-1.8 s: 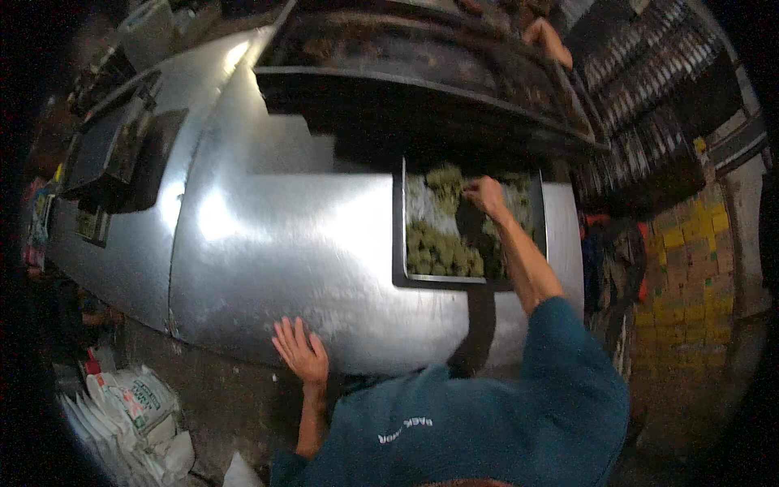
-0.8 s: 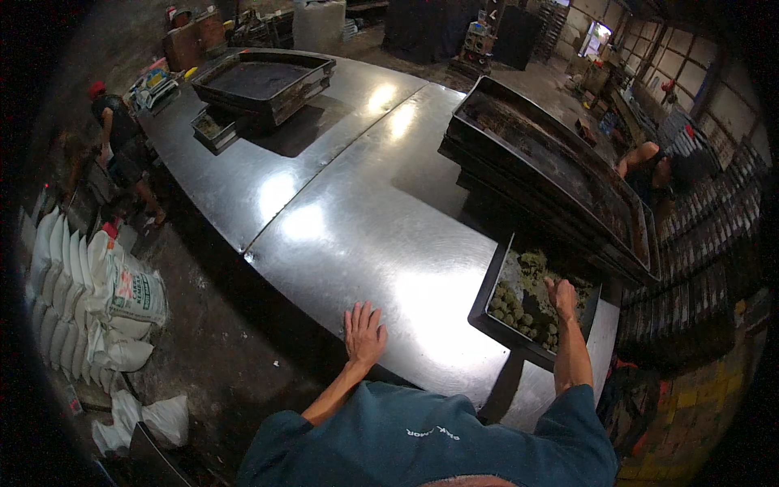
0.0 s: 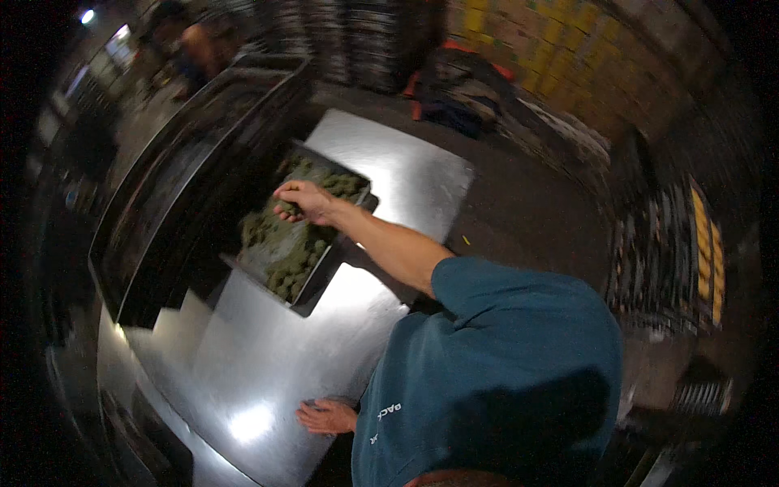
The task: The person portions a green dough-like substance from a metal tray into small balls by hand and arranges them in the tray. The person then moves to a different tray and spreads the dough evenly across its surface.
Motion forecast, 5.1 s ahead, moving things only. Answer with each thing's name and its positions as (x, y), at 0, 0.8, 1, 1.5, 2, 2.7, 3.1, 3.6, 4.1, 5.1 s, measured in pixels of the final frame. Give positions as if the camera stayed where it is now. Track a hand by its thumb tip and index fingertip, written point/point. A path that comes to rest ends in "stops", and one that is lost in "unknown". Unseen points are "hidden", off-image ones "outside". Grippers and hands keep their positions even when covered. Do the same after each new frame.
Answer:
green dough ball: (288, 207) (324, 203) (332, 201) hidden hidden hidden hidden hidden hidden hidden
green dough ball: hidden hidden hidden hidden (290, 225) (301, 187) (295, 202) (295, 182) (293, 191) (295, 194)
left hand: (313, 402)/(299, 405) (323, 405)/(303, 405) (328, 406)/(308, 406) (329, 406)/(310, 406) (326, 406)/(309, 404) (331, 409)/(313, 407) (327, 407)/(310, 404) stops
right hand: (284, 189)/(281, 198) (315, 187)/(322, 209) (317, 199)/(334, 195) (283, 220)/(269, 215) (296, 234)/(290, 229) (303, 188)/(303, 187) (295, 194)/(291, 194) (288, 173)/(290, 176) (277, 187)/(296, 188) (284, 170)/(287, 188)

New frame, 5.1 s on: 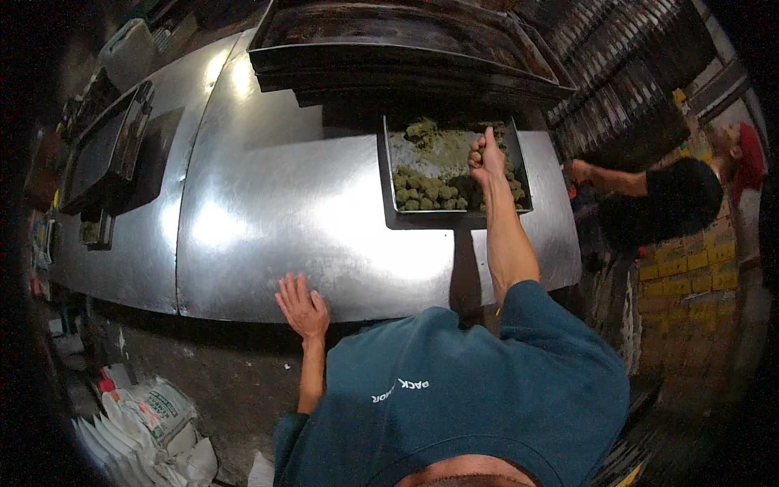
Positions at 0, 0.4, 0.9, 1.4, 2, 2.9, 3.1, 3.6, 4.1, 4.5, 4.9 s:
green dough ball: (478, 151) (506, 154) hidden hidden hidden hidden hidden hidden hidden hidden hidden
green dough ball: hidden hidden hidden (429, 148) (454, 136) (468, 138) (463, 139) (472, 138) (475, 141) (517, 159) (515, 188)
right hand: (491, 129)/(479, 141) (514, 132)/(500, 140) (474, 161)/(477, 156) (432, 154)/(434, 152) (448, 123)/(453, 131) (462, 134)/(471, 138) (461, 123)/(460, 135) (464, 130)/(465, 140) (482, 122)/(473, 125) (517, 138)/(512, 151) (512, 181)/(520, 188)

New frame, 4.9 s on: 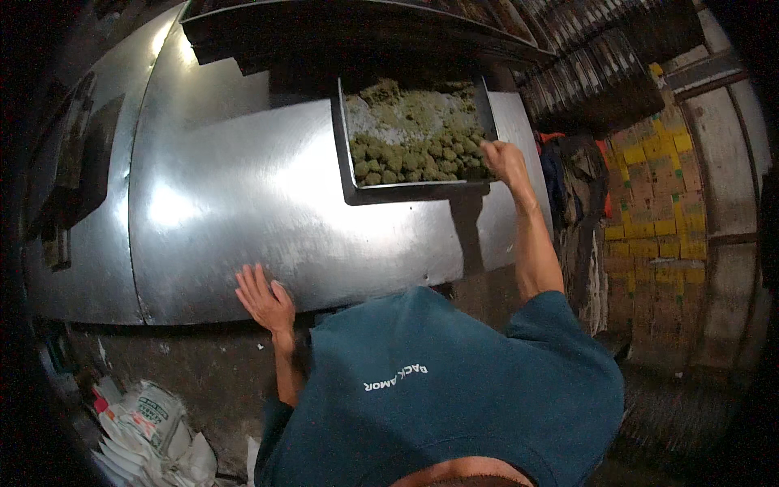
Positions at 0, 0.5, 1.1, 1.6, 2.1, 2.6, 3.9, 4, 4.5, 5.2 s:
green dough ball: hidden (393, 100) (440, 103) (438, 105) (419, 120) (446, 100) (469, 115) (472, 116) (482, 142) hidden
right hand: (483, 147)/(491, 154) (391, 108)/(394, 96) (433, 87)/(429, 93) (433, 91)/(435, 97) (421, 123)/(422, 122) (440, 86)/(438, 94) (477, 87)/(468, 104) (475, 89)/(468, 107) (492, 113)/(485, 132) (423, 111)/(421, 102)

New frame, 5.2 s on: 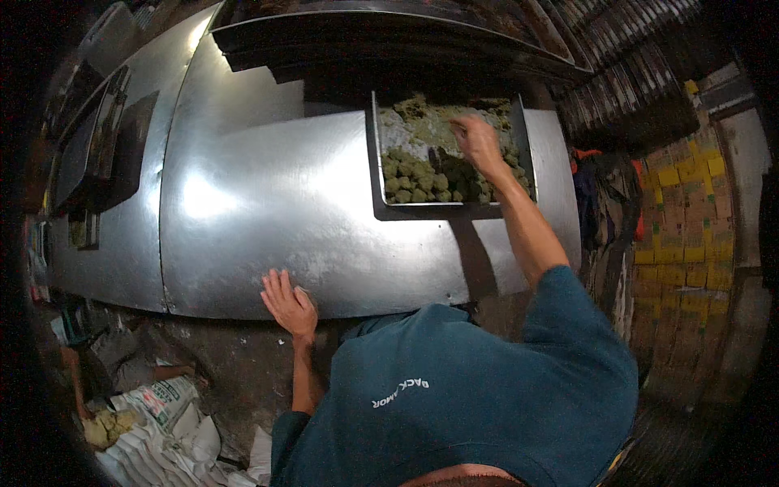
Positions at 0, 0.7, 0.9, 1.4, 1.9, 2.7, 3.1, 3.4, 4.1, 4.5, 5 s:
green dough ball: hidden (443, 138) (453, 106) (446, 114) (457, 112) (486, 122) (493, 125) (521, 158) hidden hidden hidden
green dough ball: hidden hidden hidden hidden hidden hidden hidden hidden (418, 114) (440, 125) (447, 112)
right hand: (457, 128)/(456, 118) (439, 132)/(442, 130) (454, 97)/(449, 98) (442, 106)/(448, 117) (451, 101)/(455, 112) (496, 104)/(488, 106) (494, 103)/(493, 128) (523, 134)/(514, 148) (417, 117)/(418, 110) (438, 127)/(440, 124) (442, 109)/(455, 120)

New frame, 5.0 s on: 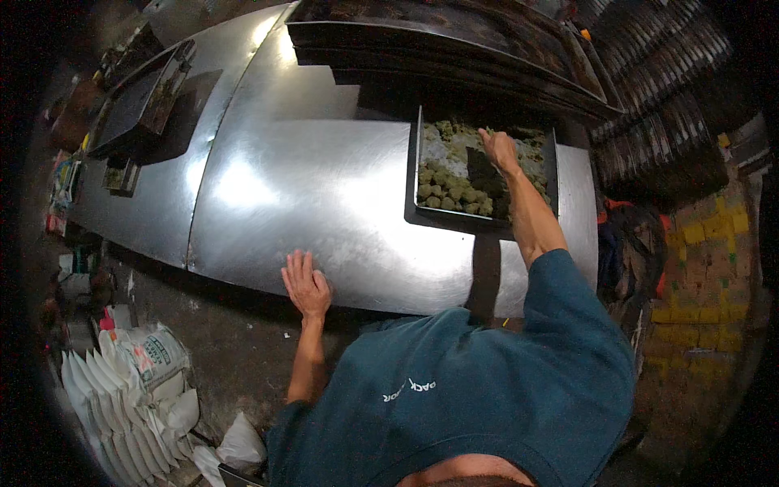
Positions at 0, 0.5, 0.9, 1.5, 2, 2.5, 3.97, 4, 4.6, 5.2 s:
green dough ball: (486, 139) (494, 137) (503, 139) (515, 146) (526, 156) (538, 172) hidden hidden hidden hidden
right hand: (481, 135)/(492, 147) (487, 131)/(505, 146) (497, 127)/(506, 139) (529, 128)/(515, 137) (535, 146)/(524, 148) (547, 156)/(535, 159) (481, 140)/(484, 149) (479, 142)/(484, 149) (489, 141)/(501, 148) (482, 131)/(488, 147)

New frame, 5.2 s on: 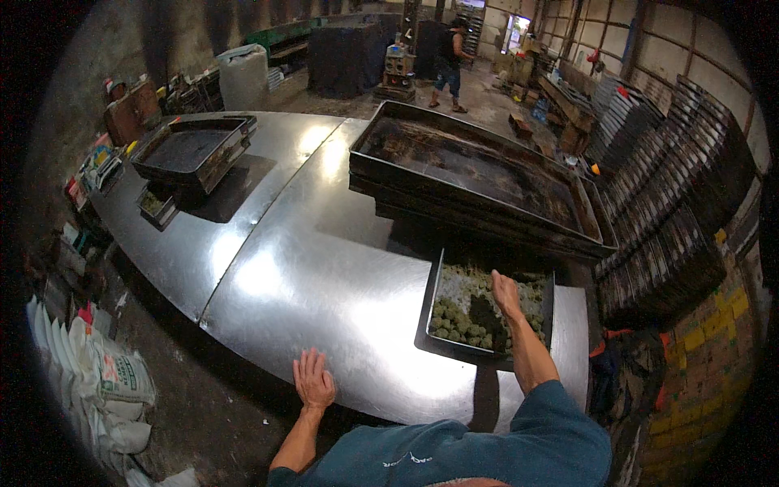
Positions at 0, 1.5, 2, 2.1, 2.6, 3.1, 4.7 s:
green dough ball: (495, 286) hidden hidden hidden (435, 294) (524, 316) hidden
left hand: (325, 373)/(321, 356) (342, 362)/(326, 339) (334, 361)/(323, 338) (331, 361)/(320, 337) (345, 370)/(329, 342) (335, 380)/(325, 353) (345, 363)/(336, 341)
right hand: (493, 275)/(496, 289) (396, 257)/(391, 258) (390, 260)/(384, 277) (382, 265)/(382, 287) (442, 278)/(434, 259) (522, 317)/(525, 307) (512, 314)/(490, 301)

